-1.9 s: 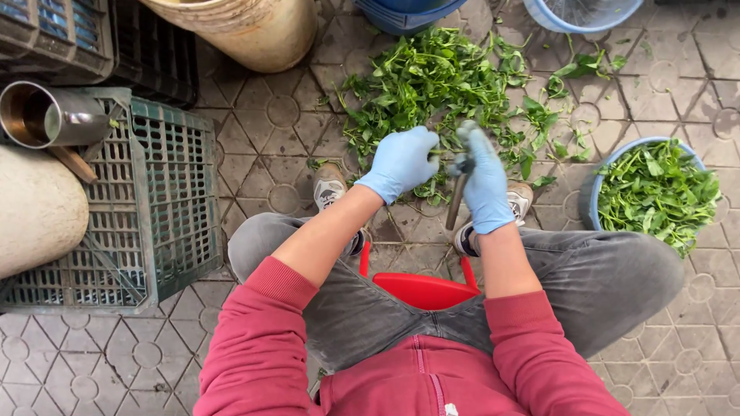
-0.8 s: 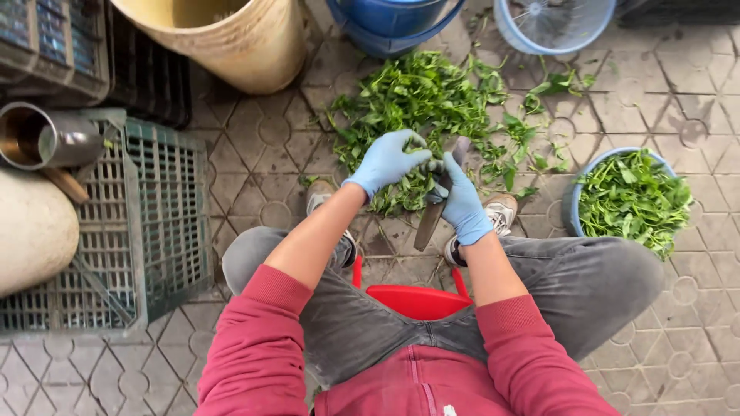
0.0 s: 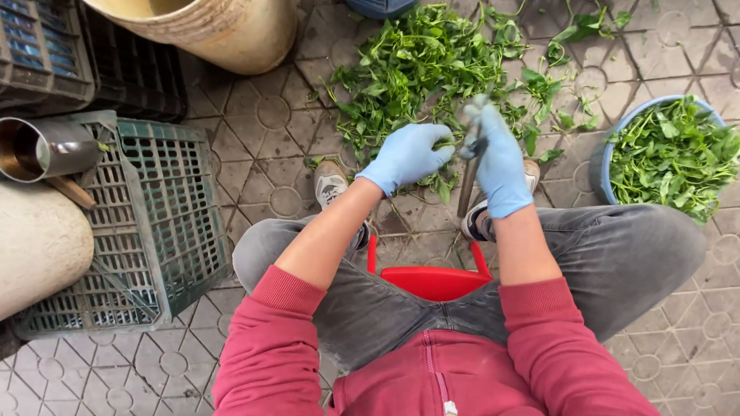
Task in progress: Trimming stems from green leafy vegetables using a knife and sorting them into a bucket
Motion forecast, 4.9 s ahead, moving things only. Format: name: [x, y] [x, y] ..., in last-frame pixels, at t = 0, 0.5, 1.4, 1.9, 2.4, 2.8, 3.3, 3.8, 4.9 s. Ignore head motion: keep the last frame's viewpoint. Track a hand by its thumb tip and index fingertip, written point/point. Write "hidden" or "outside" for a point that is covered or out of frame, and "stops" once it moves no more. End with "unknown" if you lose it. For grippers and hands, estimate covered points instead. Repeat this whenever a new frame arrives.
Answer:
knife with dark handle: [471, 171] [463, 169] [459, 172] [478, 177] [458, 175] [470, 169] [465, 163] [444, 171] [467, 153]
red and white cigarette: [450, 409] [450, 409] [450, 409] [450, 409] [450, 409] [450, 409] [450, 409] [450, 409] [155, 222]
bunch of leafy green sprigs: [442, 162] [399, 102] [439, 145] [435, 129] [437, 154] outside hidden hidden hidden
left hand: [450, 145]/[450, 143] [401, 71]/[406, 71] [449, 149]/[448, 124] [431, 135]/[433, 126] [435, 160]/[438, 153] outside outside [395, 361]/[389, 337] [171, 221]/[154, 213]
right hand: [483, 106]/[476, 103] [427, 163]/[432, 163] [451, 132]/[459, 131] [495, 125]/[458, 121] [472, 124]/[462, 118] [494, 125]/[473, 127] [476, 130]/[464, 117] [438, 147]/[433, 142] [443, 137]/[443, 128]

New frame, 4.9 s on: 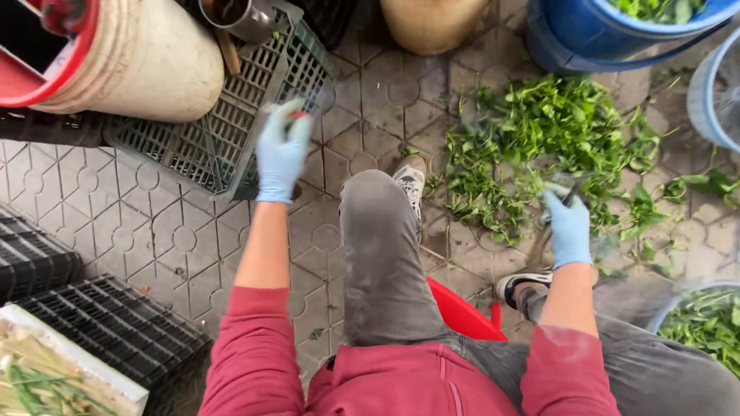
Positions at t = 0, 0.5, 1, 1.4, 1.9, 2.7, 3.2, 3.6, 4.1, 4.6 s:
knife with dark handle: [555, 220] [570, 228] [564, 251] [547, 250] [562, 230] hidden hidden [509, 213] [544, 237] [585, 232]
red and white cigarette: [287, 112] [247, 129] [210, 144] stops
bunch of leafy green sprigs: hidden hidden [566, 201] [551, 202] [527, 147] [569, 71] [499, 46] [528, 54] [525, 143] [540, 169]
left hand: [304, 118]/[297, 104] [255, 119]/[236, 104] [559, 201]/[553, 197] [542, 208]/[534, 206] [520, 148]/[513, 146] [551, 81]/[572, 60] [481, 47]/[504, 33] [511, 58]/[535, 45] [550, 130]/[551, 130] [533, 173]/[530, 167]
right hand: [542, 194]/[546, 187] [558, 197]/[564, 191] [621, 214]/[583, 198] [588, 199]/[587, 188] [585, 194]/[578, 191] [515, 184]/[524, 173] [480, 155]/[492, 154] [490, 180]/[497, 180] [532, 203]/[537, 198] [569, 203]/[562, 220]

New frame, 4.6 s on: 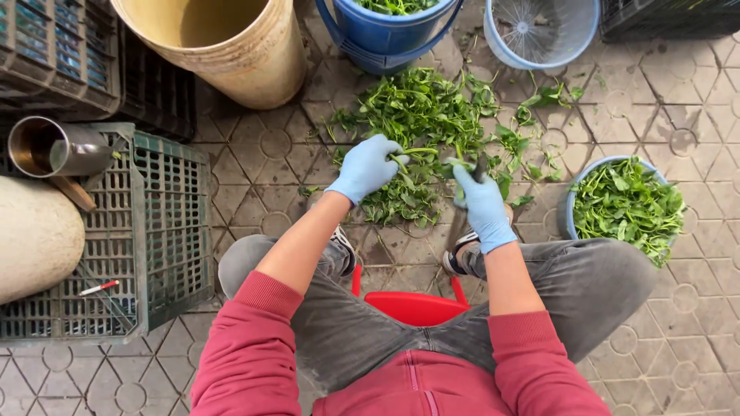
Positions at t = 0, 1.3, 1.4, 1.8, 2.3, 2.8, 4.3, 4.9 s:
knife with dark handle: [472, 185] [450, 187] [447, 181] [432, 192] [434, 206] [433, 205] [442, 192] [453, 172]
bunch of leafy green sprigs: [409, 155] [370, 115] [362, 106] [358, 97] [397, 143] [405, 154] [372, 108] [411, 153]
left hand: [405, 160]/[402, 156] [384, 103]/[384, 95] [374, 92]/[378, 95] [366, 89]/[374, 87] [406, 142]/[405, 137] [413, 155]/[412, 162] [393, 100]/[392, 95] [419, 160]/[415, 136]
right hand: [446, 169]/[452, 184] [420, 183]/[416, 167] [418, 179]/[413, 161] [417, 163]/[413, 161] [463, 152]/[426, 143] [432, 157]/[426, 144] [424, 183]/[430, 176] [423, 170]/[426, 163]

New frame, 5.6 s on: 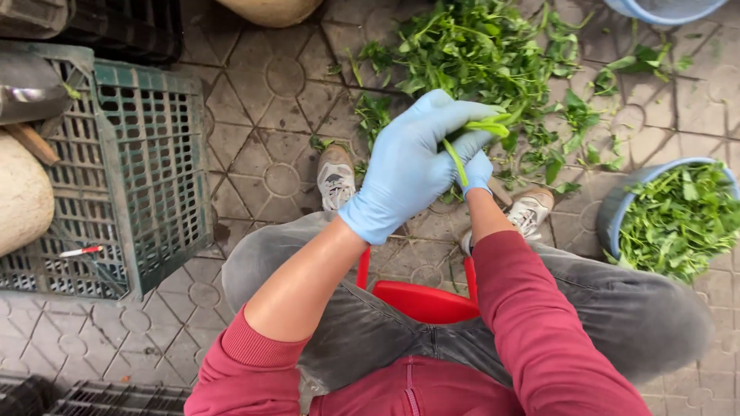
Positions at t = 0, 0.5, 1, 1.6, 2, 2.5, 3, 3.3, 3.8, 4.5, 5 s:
knife with dark handle: [490, 185] [501, 183] [517, 218] [499, 220] [498, 205] [508, 202] [457, 199] [458, 173] [478, 176] [521, 184] [527, 188]
bunch of leafy green sprigs: [472, 135] [458, 132] [489, 163] [480, 169] [462, 186] outside hidden hidden hidden hidden hidden
left hand: [491, 129]/[498, 110] [479, 128]/[479, 126] [491, 158]/[497, 151] [501, 162]/[496, 161] [480, 168]/[472, 167] outside [492, 83]/[506, 68] [429, 133]/[446, 104] [459, 125]/[465, 85] [503, 176]/[487, 165] [490, 151]/[491, 148]
right hand: [455, 146]/[462, 147] [490, 153]/[492, 148] [523, 177]/[525, 168] [517, 178]/[515, 147] [553, 152]/[540, 138] [550, 160]/[522, 147] [452, 175]/[451, 184] [444, 172]/[444, 165] [406, 156]/[408, 149] [491, 168]/[499, 158] [521, 157]/[530, 151]

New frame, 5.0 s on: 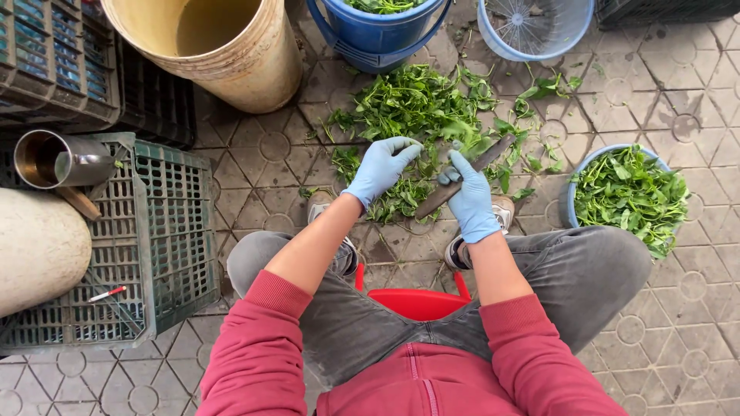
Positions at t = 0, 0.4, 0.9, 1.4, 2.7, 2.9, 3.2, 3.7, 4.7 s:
knife with dark handle: [462, 178] [448, 177] [430, 176] [451, 184] [430, 205] [431, 207] [441, 198] [410, 193] [439, 184]
bunch of leafy green sprigs: [419, 150] [427, 152] [407, 163] [403, 160] [402, 166] [407, 164] [405, 161] [323, 91] [377, 120]
left hand: [419, 149]/[421, 148] [426, 155]/[426, 142] [403, 176]/[407, 139] [407, 165]/[409, 157] [403, 156]/[401, 155] [407, 155]/[406, 155] [408, 153]/[409, 154] [312, 83]/[316, 71] [393, 128]/[381, 114]
right hand: [449, 154]/[456, 149] [416, 167]/[425, 163] [422, 174]/[436, 177] [435, 154]/[440, 166] [420, 169]/[417, 150] [422, 170]/[417, 155] [446, 150]/[441, 146] [404, 193]/[405, 192] [417, 174]/[417, 169]

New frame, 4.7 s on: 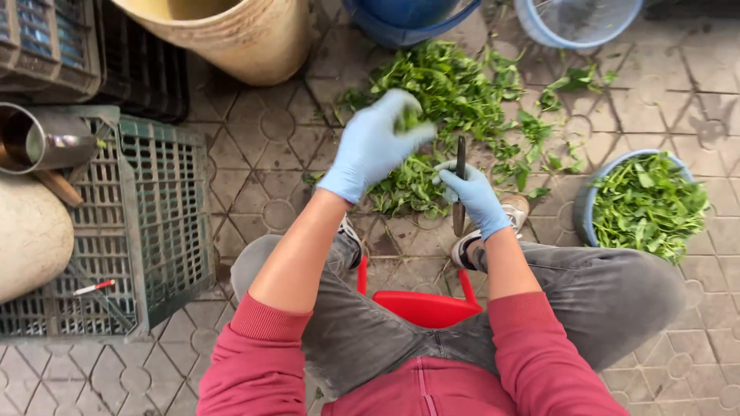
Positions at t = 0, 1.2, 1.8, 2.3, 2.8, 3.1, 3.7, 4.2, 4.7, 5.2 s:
knife with dark handle: [460, 185] [448, 177] [446, 179] [450, 181] [456, 184] [456, 197] [480, 186] [430, 185] [463, 185] [466, 187]
bunch of leafy green sprigs: [408, 118] [425, 142] [421, 127] [416, 97] [424, 148] [424, 149] [412, 121] [387, 88] [427, 152] [444, 167]
left hand: [427, 130]/[413, 111] [422, 149]/[417, 139] [425, 116]/[423, 110] [432, 105]/[429, 89] [442, 146]/[438, 143] [432, 146]/[433, 141] [423, 109]/[421, 115] [386, 72]/[391, 74] [447, 158]/[438, 146] [446, 173]/[445, 167]
right hand: [438, 171]/[438, 166] [443, 162]/[437, 131] [446, 181]/[441, 174] [440, 180]/[444, 178] [430, 165]/[438, 154] [462, 162]/[448, 145] [489, 149]/[478, 153] [426, 191]/[428, 191] [444, 170]/[452, 164] [459, 161]/[466, 159]

